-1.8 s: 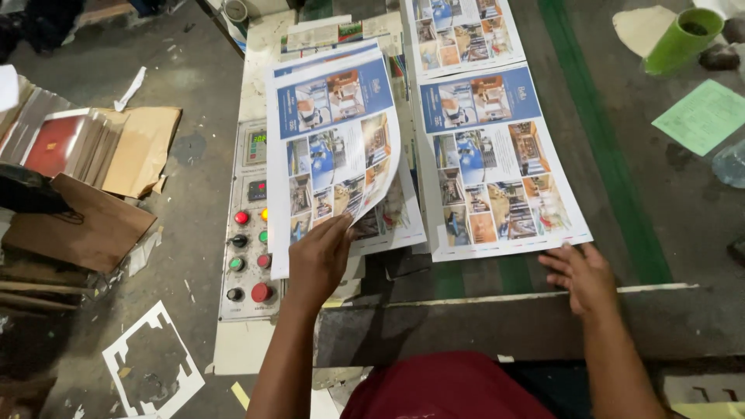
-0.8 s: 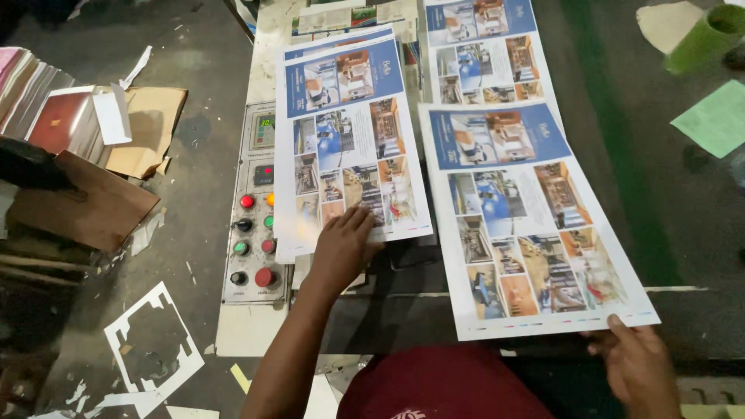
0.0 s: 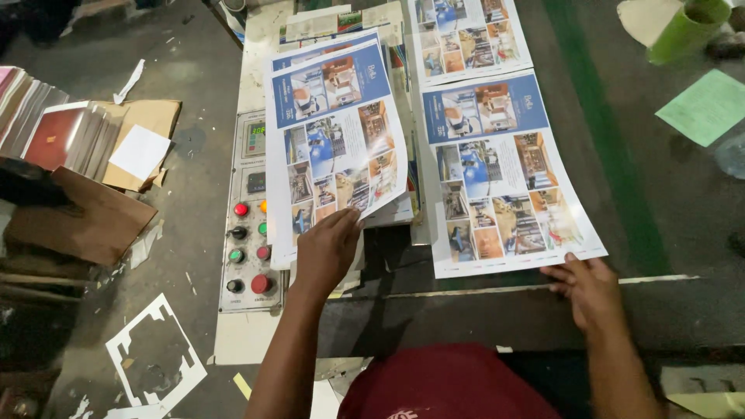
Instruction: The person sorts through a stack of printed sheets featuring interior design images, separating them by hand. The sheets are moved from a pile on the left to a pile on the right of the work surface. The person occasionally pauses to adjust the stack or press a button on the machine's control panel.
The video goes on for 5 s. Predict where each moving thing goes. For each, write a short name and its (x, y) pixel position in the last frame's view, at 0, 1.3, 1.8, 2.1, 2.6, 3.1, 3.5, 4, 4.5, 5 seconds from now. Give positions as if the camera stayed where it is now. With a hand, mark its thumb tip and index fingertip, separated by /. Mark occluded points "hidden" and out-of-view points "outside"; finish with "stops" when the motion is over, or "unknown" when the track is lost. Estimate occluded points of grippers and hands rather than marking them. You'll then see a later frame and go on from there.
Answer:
printed interior design sheet: (503, 166) (454, 47) (454, 47) (454, 47) hidden hidden hidden hidden hidden hidden
printed interior design sheet: (338, 142) (521, 222) (501, 183) (471, 148) (471, 148) (471, 148) (471, 148) (471, 148) (471, 148) hidden
printed interior design sheet: hidden (332, 125) (338, 141) (339, 150) (408, 188) (510, 217) (519, 220) (496, 169) (466, 53) (466, 53)
printed interior design sheet: hidden hidden hidden hidden (284, 150) (284, 150) (325, 126) (333, 133) (342, 138) (445, 182)
left hand: (360, 225)/(357, 213) (358, 217)/(356, 204) (364, 228)/(363, 216) (367, 236)/(365, 222) (471, 297)/(469, 275) (367, 236)/(356, 208) (346, 198)/(342, 187) (361, 230)/(357, 225) (409, 248)/(406, 233) (382, 238)/(376, 214)
right hand: (567, 257)/(563, 248) (624, 336)/(628, 314) (573, 285)/(571, 274) (564, 270)/(565, 257) (524, 269)/(518, 258) (617, 324)/(619, 293) (618, 334)/(618, 315) (567, 262)/(564, 253) (483, 275)/(476, 258) (542, 279)/(537, 267)

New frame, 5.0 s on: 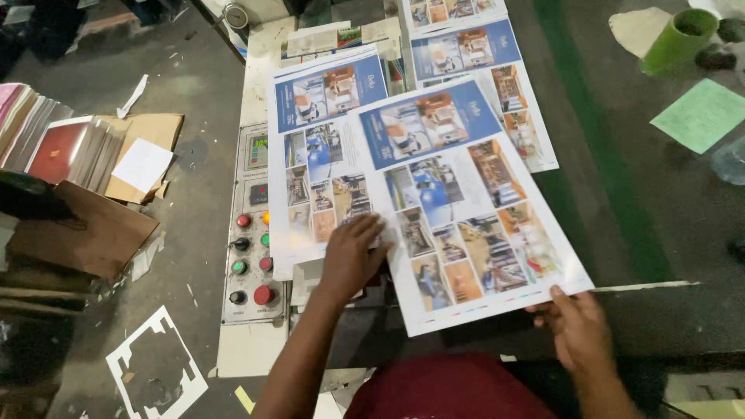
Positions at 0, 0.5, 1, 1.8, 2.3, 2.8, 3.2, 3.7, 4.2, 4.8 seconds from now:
printed interior design sheet: (456, 196) (522, 219) (503, 182) (468, 60) (468, 60) (468, 60) (468, 60) (468, 60) hidden hidden
printed interior design sheet: (332, 149) (336, 141) (339, 155) (421, 203) (517, 225) (512, 207) (471, 73) stops
printed interior design sheet: hidden hidden hidden (315, 150) (315, 150) (354, 151) (350, 170) (400, 208) (507, 222) (509, 213)
left hand: (391, 249)/(385, 225) (356, 220)/(355, 208) (364, 238)/(362, 227) (415, 263)/(410, 243) (372, 235)/(362, 213) (380, 235)/(377, 226) (379, 251)/(377, 240) (470, 311)/(467, 291) (371, 238)/(361, 213) (374, 256)/(362, 220)
right hand: (551, 289)/(546, 277) (616, 333)/(608, 322) (577, 271)/(573, 263) (523, 281)/(512, 276) (619, 323)/(609, 310) (595, 318)/(590, 307) (565, 272)/(572, 258) (500, 284)/(491, 281) (610, 321)/(601, 311) (598, 319)/(591, 307)

